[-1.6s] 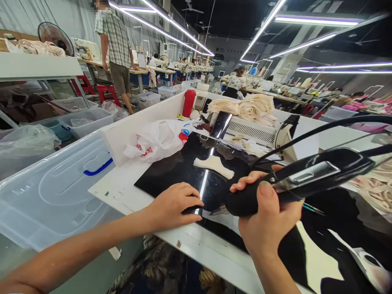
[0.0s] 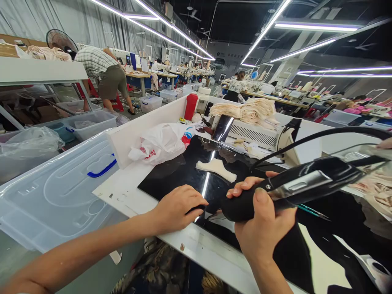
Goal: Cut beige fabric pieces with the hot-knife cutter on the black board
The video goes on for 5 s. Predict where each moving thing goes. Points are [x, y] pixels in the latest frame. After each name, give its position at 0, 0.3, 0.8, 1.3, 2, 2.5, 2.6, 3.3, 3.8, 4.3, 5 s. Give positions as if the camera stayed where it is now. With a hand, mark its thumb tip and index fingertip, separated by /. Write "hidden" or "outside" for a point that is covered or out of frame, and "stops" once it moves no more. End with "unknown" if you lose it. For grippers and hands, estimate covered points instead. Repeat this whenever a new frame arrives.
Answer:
black hot-knife cutter: [289, 188] [287, 187] [283, 185] [321, 185] [334, 193] [333, 193] [329, 191] [318, 190] [321, 193] [320, 199] [314, 196]
sheer beige fabric piece: [220, 221] [220, 220] [219, 219] [228, 223] [234, 225] [235, 226] [234, 226] [234, 225] [234, 226] [232, 227] [231, 225]
left hand: [203, 211]/[209, 207] [202, 212]/[208, 207] [202, 212]/[208, 208] [205, 223]/[209, 219] [219, 224]/[235, 211] [218, 235]/[242, 218] [217, 236]/[241, 217] [216, 242]/[242, 215] [216, 241]/[243, 217] [217, 242]/[243, 219] [216, 238]/[237, 222]
right hand: [251, 182]/[268, 176] [249, 182]/[267, 175] [246, 181]/[264, 175] [284, 181]/[291, 173] [295, 184]/[309, 179] [296, 182]/[311, 177] [293, 182]/[307, 177] [281, 181]/[297, 177] [279, 187]/[292, 181] [279, 191]/[291, 183] [276, 190]/[286, 182]

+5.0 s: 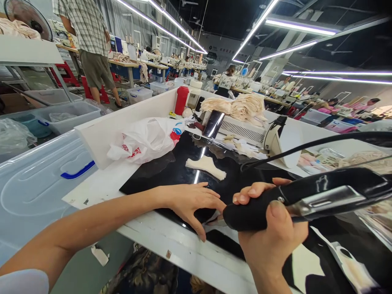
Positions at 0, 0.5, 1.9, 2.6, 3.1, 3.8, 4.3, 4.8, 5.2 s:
black hot-knife cutter: [306, 200] [335, 198] [323, 204] [332, 219] [330, 222] [341, 230] [370, 224] [340, 221] [340, 218]
sheer beige fabric piece: [219, 225] [216, 213] [216, 222] [217, 223] [216, 224] [219, 220] [229, 226] [226, 224] [228, 222]
left hand: [204, 240]/[225, 222] [202, 191]/[203, 197] [220, 246]/[229, 219] [221, 247]/[229, 217] [220, 248]/[230, 217] [221, 235]/[230, 215] [221, 226]/[223, 231] [219, 227]/[223, 231] [219, 230]/[227, 229]
right hand: [267, 194]/[277, 183] [293, 187]/[310, 181] [286, 193]/[301, 186] [293, 205]/[306, 194] [290, 209]/[304, 197] [300, 216]/[315, 204] [329, 207]/[352, 202] [296, 206]/[313, 196] [297, 202]/[319, 195]

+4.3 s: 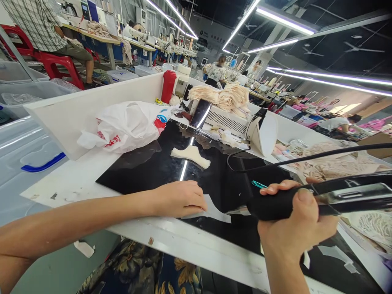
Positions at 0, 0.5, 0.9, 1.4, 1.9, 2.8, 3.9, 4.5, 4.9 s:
black hot-knife cutter: [322, 199] [301, 198] [301, 196] [301, 194] [297, 197] [330, 203] [334, 203] [339, 203] [332, 201]
sheer beige fabric piece: [209, 211] [207, 209] [209, 206] [210, 203] [210, 204] [213, 208] [214, 206] stops
left hand: [203, 211]/[205, 215] [201, 212]/[204, 215] [201, 214]/[208, 213] [199, 223]/[209, 216] [199, 224]/[207, 218] [203, 229]/[207, 220] [201, 233]/[213, 218] [201, 230]/[213, 218] [201, 227]/[214, 217]
right hand: [293, 187]/[310, 182] [268, 188]/[282, 179] [269, 185]/[286, 178] [269, 184]/[282, 177] [264, 188]/[277, 179] [295, 191]/[307, 183] [300, 190]/[316, 187] [305, 189]/[323, 188] [298, 186]/[316, 185]

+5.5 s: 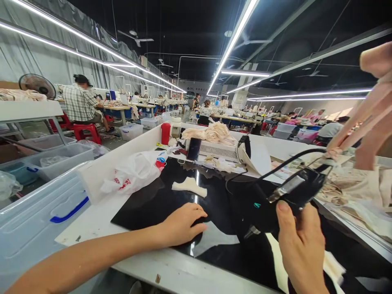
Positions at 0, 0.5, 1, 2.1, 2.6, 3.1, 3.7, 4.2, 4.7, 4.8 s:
black hot-knife cutter: [289, 200] [300, 192] stops
sheer beige fabric piece: [212, 237] [212, 231] [202, 223] [191, 186] [192, 186] hidden hidden hidden hidden hidden
left hand: [207, 229]/[209, 220] [206, 222]/[206, 224] [202, 213]/[202, 210] [188, 184]/[192, 178] [187, 183]/[190, 177] [229, 238]/[232, 234] [278, 276]/[268, 264] [278, 277]/[269, 266] [272, 272]/[267, 268] [272, 271]/[268, 267]
right hand: [278, 202]/[278, 195] [232, 221]/[228, 210] [212, 216]/[212, 223] [196, 185]/[194, 187] [204, 208]/[200, 210] [282, 266]/[276, 253] [283, 271]/[271, 259] [286, 274]/[274, 268] [287, 270]/[280, 274] [286, 270]/[279, 276]

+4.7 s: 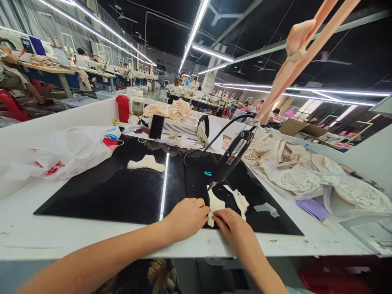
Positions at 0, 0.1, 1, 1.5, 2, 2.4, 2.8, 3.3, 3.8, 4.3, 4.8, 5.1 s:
sheer beige fabric piece: [214, 206] [214, 206] [215, 207] [219, 199] [240, 171] [220, 216] [185, 218] [171, 212] [165, 208] [162, 218] [153, 209] [157, 202]
left hand: [207, 218]/[206, 216] [207, 218]/[206, 216] [207, 219]/[204, 219] [207, 219]/[206, 218] [210, 221]/[206, 217] [202, 190]/[208, 208] [191, 205]/[186, 206] [171, 201]/[170, 200] [162, 197]/[156, 199] [167, 197]/[159, 198] [164, 189]/[160, 195] [157, 194]/[161, 194]
right hand: [217, 214]/[213, 218] [216, 214]/[212, 219] [217, 210]/[214, 217] [225, 193]/[224, 197] [256, 168]/[250, 170] [231, 194]/[220, 201] [196, 201]/[192, 201] [185, 209]/[183, 209] [182, 208]/[180, 212] [178, 210]/[172, 209] [167, 205]/[168, 211] [169, 202]/[166, 206]

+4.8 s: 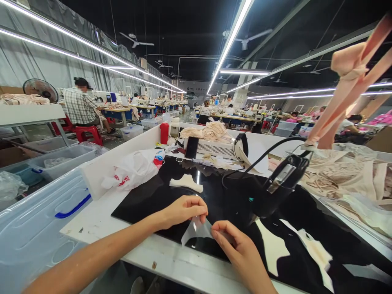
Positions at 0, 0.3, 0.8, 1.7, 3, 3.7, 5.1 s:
sheer beige fabric piece: [197, 230] [199, 224] [208, 224] [206, 223] [214, 225] hidden hidden
translucent white fabric piece: hidden hidden hidden [325, 250] [238, 262] [208, 231] [209, 227]
left hand: [209, 210]/[204, 216] [199, 215]/[202, 216] [197, 216]/[204, 221] [195, 215]/[200, 217] [227, 240]/[230, 223] [225, 228]/[209, 233] [201, 214]/[188, 223]
right hand: [211, 230]/[212, 237] [212, 226]/[208, 231] [251, 237]/[245, 238] [344, 237]/[334, 234] [256, 245]/[243, 244] [227, 237]/[212, 221] [225, 236]/[227, 248]

